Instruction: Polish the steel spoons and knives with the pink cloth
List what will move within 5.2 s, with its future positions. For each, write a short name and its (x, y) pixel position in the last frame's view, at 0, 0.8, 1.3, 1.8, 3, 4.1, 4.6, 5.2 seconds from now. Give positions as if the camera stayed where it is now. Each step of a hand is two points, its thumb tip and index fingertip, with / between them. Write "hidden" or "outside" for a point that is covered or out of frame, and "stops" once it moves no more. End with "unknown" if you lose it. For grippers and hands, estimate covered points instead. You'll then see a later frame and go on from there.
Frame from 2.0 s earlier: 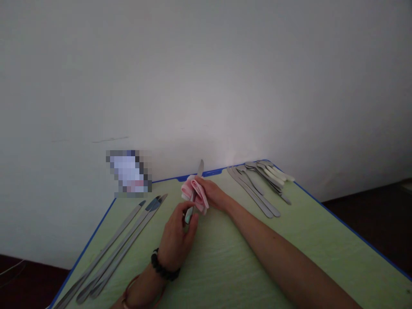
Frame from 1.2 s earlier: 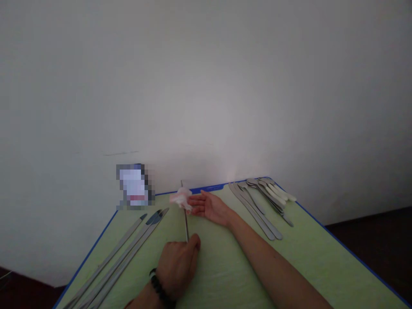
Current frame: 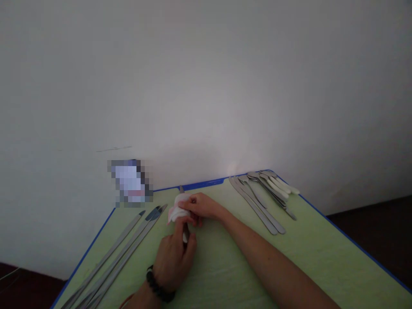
pink cloth: (180, 209) (180, 202) (185, 201) (192, 196) (191, 186) (186, 191) (194, 187) (194, 220)
steel table knife: (183, 215) (186, 207) (190, 206) (197, 208) (193, 208) (196, 214) (200, 217) (200, 205)
left hand: (192, 231)/(194, 224) (195, 238)/(202, 225) (193, 236)/(201, 224) (194, 241)/(204, 237) (194, 235)/(200, 235) (207, 253)/(204, 254) (210, 262)/(211, 245) (208, 253)/(197, 257)
right hand: (178, 203)/(188, 216) (180, 194)/(186, 206) (183, 196)/(185, 201) (195, 187)/(194, 197) (192, 176)/(189, 181) (186, 181)/(184, 186) (192, 183)/(189, 180) (196, 203)/(193, 215)

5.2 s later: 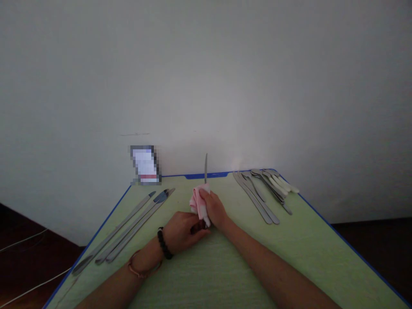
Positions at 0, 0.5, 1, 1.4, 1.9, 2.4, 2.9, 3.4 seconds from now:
pink cloth: (199, 202) (198, 201) (198, 199) (199, 199) (201, 197) (204, 194) (208, 194) (202, 195)
left hand: (209, 229)/(199, 233) (205, 225)/(198, 233) (203, 223)/(197, 233) (205, 223)/(198, 233) (202, 221)/(200, 233) (203, 219)/(202, 230) (200, 212)/(201, 227) (207, 212)/(198, 228)
right hand: (202, 187)/(198, 198) (200, 187)/(195, 199) (201, 186)/(195, 196) (202, 184)/(198, 196) (203, 182)/(200, 193) (210, 179)/(204, 187) (211, 181)/(209, 186) (208, 178)/(198, 191)

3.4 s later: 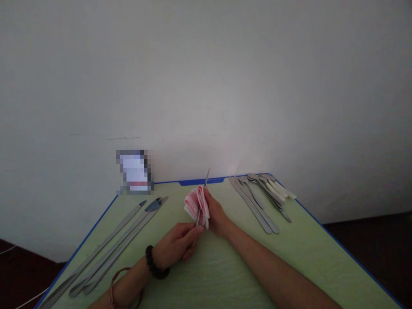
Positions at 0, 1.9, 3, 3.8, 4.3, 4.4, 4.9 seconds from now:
pink cloth: (197, 204) (215, 191) (212, 193) (225, 191) (224, 191) (224, 192) (217, 194)
steel table knife: (202, 202) (210, 213) (208, 216) (213, 213) (212, 216) stops
left hand: (203, 226)/(193, 243) (200, 237)/(198, 239) (198, 243)/(198, 243) (201, 235)/(199, 239) (202, 238)/(195, 252) (201, 237)/(196, 249) (201, 231)/(195, 245)
right hand: (204, 186)/(193, 200) (221, 180)/(217, 186) (217, 181)/(212, 190) (230, 177)/(228, 184) (229, 176)/(227, 184) (228, 176)/(226, 185) (224, 178)/(218, 189)

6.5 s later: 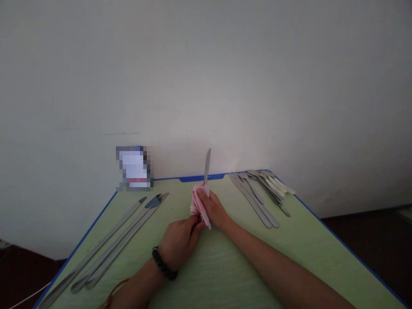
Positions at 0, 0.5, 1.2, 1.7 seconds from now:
right hand: (199, 188)/(197, 201) (193, 194)/(196, 198) (195, 193)/(195, 203) (198, 188)/(197, 201)

